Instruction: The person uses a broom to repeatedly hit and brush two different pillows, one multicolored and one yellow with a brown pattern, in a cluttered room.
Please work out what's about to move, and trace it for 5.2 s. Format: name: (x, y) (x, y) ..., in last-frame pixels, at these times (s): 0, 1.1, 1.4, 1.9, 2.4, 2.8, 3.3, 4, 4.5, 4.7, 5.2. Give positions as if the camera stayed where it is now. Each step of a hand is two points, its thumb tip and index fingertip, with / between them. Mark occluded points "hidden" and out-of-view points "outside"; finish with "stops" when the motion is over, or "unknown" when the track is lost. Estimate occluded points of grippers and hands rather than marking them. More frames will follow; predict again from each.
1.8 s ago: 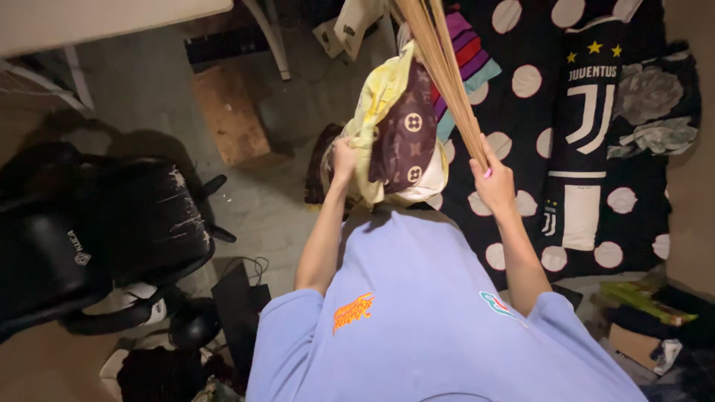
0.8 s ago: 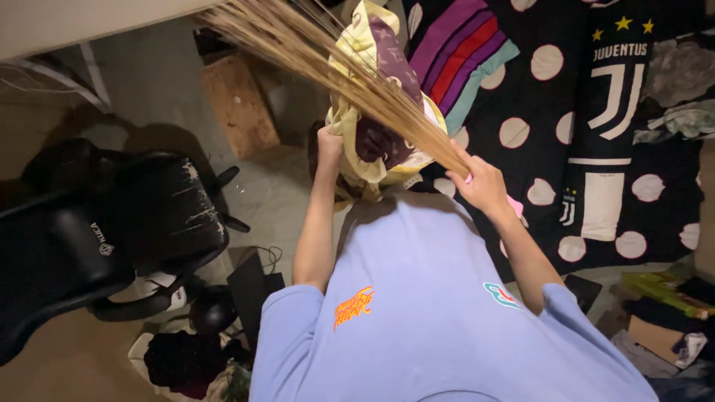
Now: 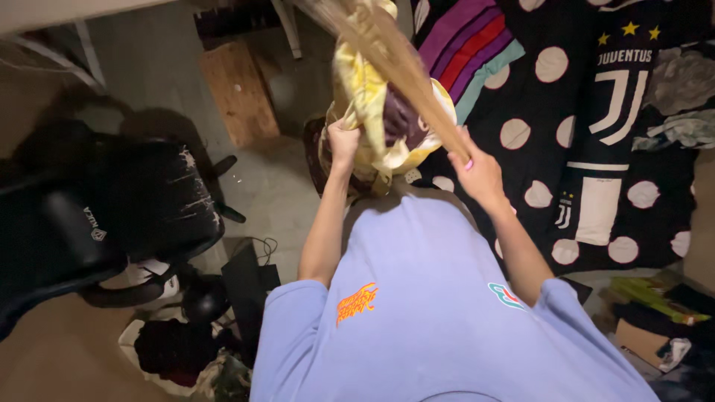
yellow and brown patterned pillow: (385, 100) (363, 86) (370, 85) (448, 99) (401, 97) (401, 100) (403, 105) (408, 111) (397, 105) stops
stick broom with pink handle: (411, 80) (430, 39) (489, 36) (621, 28) (451, 65) (455, 61) (472, 72) (429, 78) (454, 78) (458, 83) (407, 91)
left hand: (358, 121)/(360, 115) (330, 144)/(304, 125) (326, 124)/(307, 98) (387, 96)/(386, 116) (365, 104)/(375, 107) (363, 108)/(372, 111) (370, 112)/(379, 114) (376, 115)/(384, 122) (368, 116)/(377, 119) (363, 117)/(369, 116) (366, 112)/(370, 109)
right hand: (452, 153)/(461, 123) (426, 104)/(425, 71) (476, 96)/(455, 65) (596, 33)/(627, 12) (452, 148)/(472, 115) (453, 148)/(472, 116) (470, 150)/(485, 127) (438, 157)/(452, 124) (460, 156)/(475, 131) (459, 159)/(474, 135) (437, 167)/(451, 134)

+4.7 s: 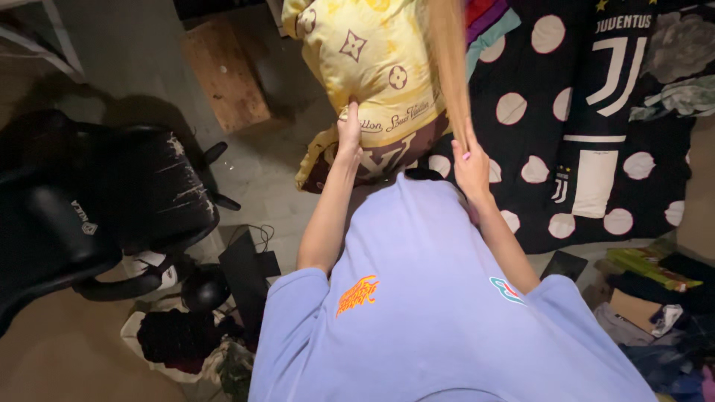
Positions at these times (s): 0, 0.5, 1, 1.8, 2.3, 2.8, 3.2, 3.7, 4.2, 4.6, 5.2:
yellow and brown patterned pillow: (382, 89) (383, 89) (399, 91) (394, 78) (391, 77) (384, 84) (379, 93) (367, 90) (373, 91) (372, 85) (369, 92)
stick broom with pink handle: (451, 61) (398, 72) (453, 49) (497, 26) (523, 25) (467, 84) (469, 119) (440, 130) (444, 122) (456, 126) (463, 125)
left hand: (353, 101)/(360, 100) (357, 96)/(360, 93) (367, 90)/(389, 86) (364, 114)/(357, 94) (411, 131)/(370, 81) (363, 114)/(356, 105) (353, 116)/(346, 102) (331, 105)/(322, 111) (328, 111)/(342, 101) (327, 104)/(338, 93) (332, 108)/(335, 98)
right hand: (454, 143)/(469, 116) (432, 151)/(446, 117) (427, 112)/(432, 106) (472, 74)/(465, 69) (490, 44)/(478, 50) (438, 126)/(452, 107) (472, 127)/(470, 108) (424, 137)/(426, 106) (441, 122)/(449, 91) (454, 136)/(460, 112) (461, 127)/(468, 107)

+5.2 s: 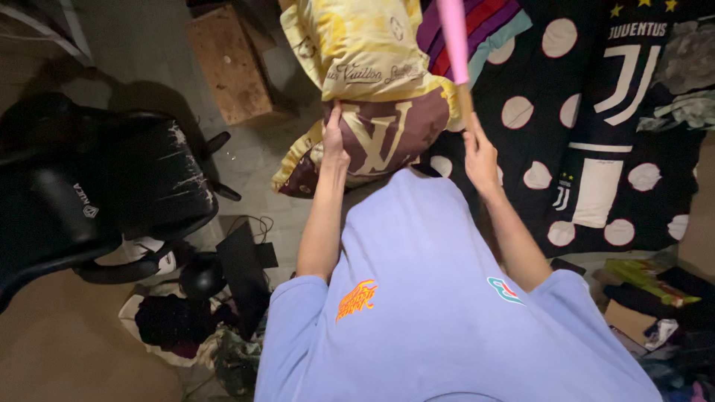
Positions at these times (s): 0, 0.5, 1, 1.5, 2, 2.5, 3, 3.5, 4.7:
yellow and brown patterned pillow: (378, 87) (390, 85) (396, 76) (397, 82) (392, 82) (403, 85) (422, 76) (401, 82) (399, 83)
stick broom with pink handle: (471, 125) (457, 126) (454, 108) (479, 79) (466, 138) (488, 101) (504, 113) (531, 99) (469, 139)
left hand: (339, 102)/(343, 92) (357, 91)/(361, 81) (370, 95)/(374, 86) (362, 95)/(364, 82) (356, 96)/(359, 84) (332, 101)/(356, 85) (364, 138)/(366, 118) (383, 121)/(378, 120) (387, 124)/(384, 125)
right hand: (470, 127)/(477, 107) (448, 139)/(456, 110) (448, 122)/(451, 93) (474, 83)/(483, 56) (463, 136)/(466, 122) (471, 93)/(472, 89) (506, 73)/(487, 57) (516, 80)/(547, 53) (459, 145)/(464, 119)

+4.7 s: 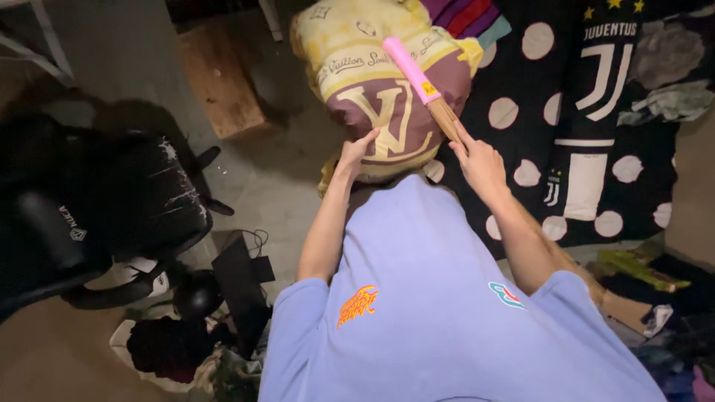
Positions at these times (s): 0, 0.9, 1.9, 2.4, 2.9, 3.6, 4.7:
yellow and brown patterned pillow: (385, 89) (384, 85) (389, 88) (386, 91) (375, 91) (366, 94) (410, 77)
stick broom with pink handle: (460, 140) (488, 129) (438, 156) (441, 153) (474, 128) (479, 124) (537, 63)
left hand: (377, 131)/(375, 132) (374, 136)/(371, 132) (381, 131)/(377, 127) (380, 132)/(376, 139) (378, 133)/(378, 138) (362, 126)/(365, 122) (393, 123)/(390, 109)
right hand: (451, 147)/(454, 121) (484, 133)/(491, 113) (425, 164)/(425, 138) (432, 159)/(435, 134) (468, 132)/(479, 108) (457, 131)/(467, 119) outside

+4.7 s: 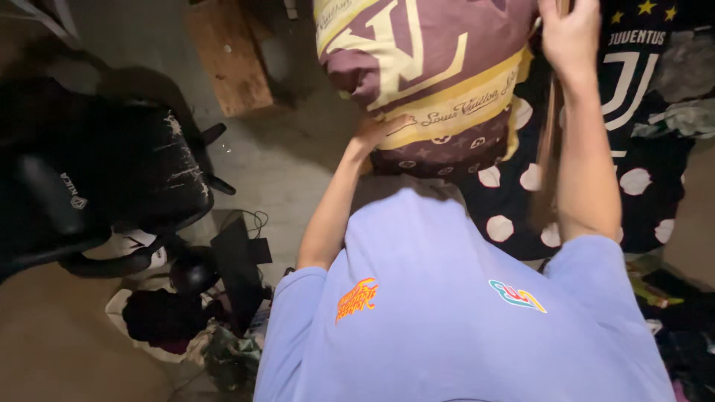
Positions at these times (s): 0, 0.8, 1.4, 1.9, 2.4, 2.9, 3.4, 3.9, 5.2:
yellow and brown patterned pillow: (425, 69) (395, 68) (382, 77) (374, 84) (375, 85) (370, 86) (356, 84) (371, 68) (347, 73)
stick broom with pink handle: (556, 67) (464, 142) (464, 140) (488, 119) (473, 132) (494, 137) (488, 136) (488, 144) (466, 147)
left hand: (402, 115)/(401, 100) (417, 115)/(407, 109) (390, 126)/(384, 111) (383, 130)/(375, 117) (388, 131)/(379, 118) (373, 104)/(374, 105) (371, 94)/(373, 89) (366, 77)/(369, 70) (351, 78)/(353, 70)
right hand: outside (448, 151)/(450, 119) (456, 153)/(460, 123) (480, 124)/(492, 95) (466, 138)/(474, 113) (489, 128)/(496, 109) (486, 139)/(483, 138) (480, 151)/(488, 119) (470, 162)/(463, 121)

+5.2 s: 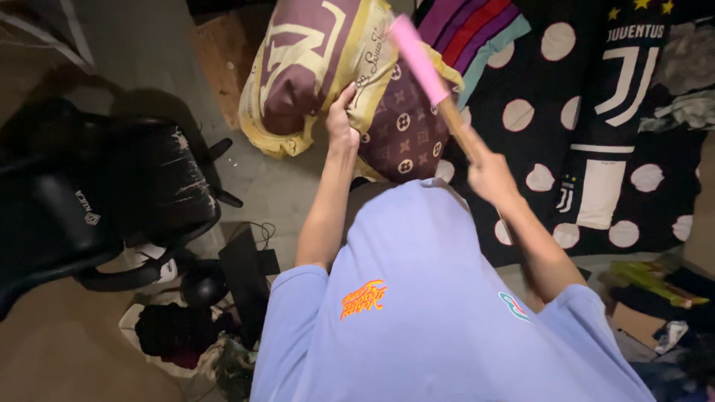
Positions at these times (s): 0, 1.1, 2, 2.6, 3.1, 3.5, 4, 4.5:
yellow and brown patterned pillow: (349, 80) (345, 89) (348, 97) (346, 97) (347, 98) (353, 98) (349, 101) (351, 96)
stick broom with pink handle: (471, 147) (480, 135) (457, 148) (454, 164) (474, 154) (457, 156) (480, 157) (460, 154)
left hand: (352, 86)/(354, 77) (333, 82)/(346, 98) (328, 90)/(342, 94) (316, 90)/(334, 93) (319, 93)/(335, 94) (324, 95)/(339, 96) stops
right hand: (476, 162)/(467, 122) (472, 149)/(487, 115) (462, 168)/(452, 130) (465, 182)/(450, 146) (474, 162)/(471, 128) (461, 166)/(446, 137) (479, 163)/(485, 138) (464, 175)/(458, 137)

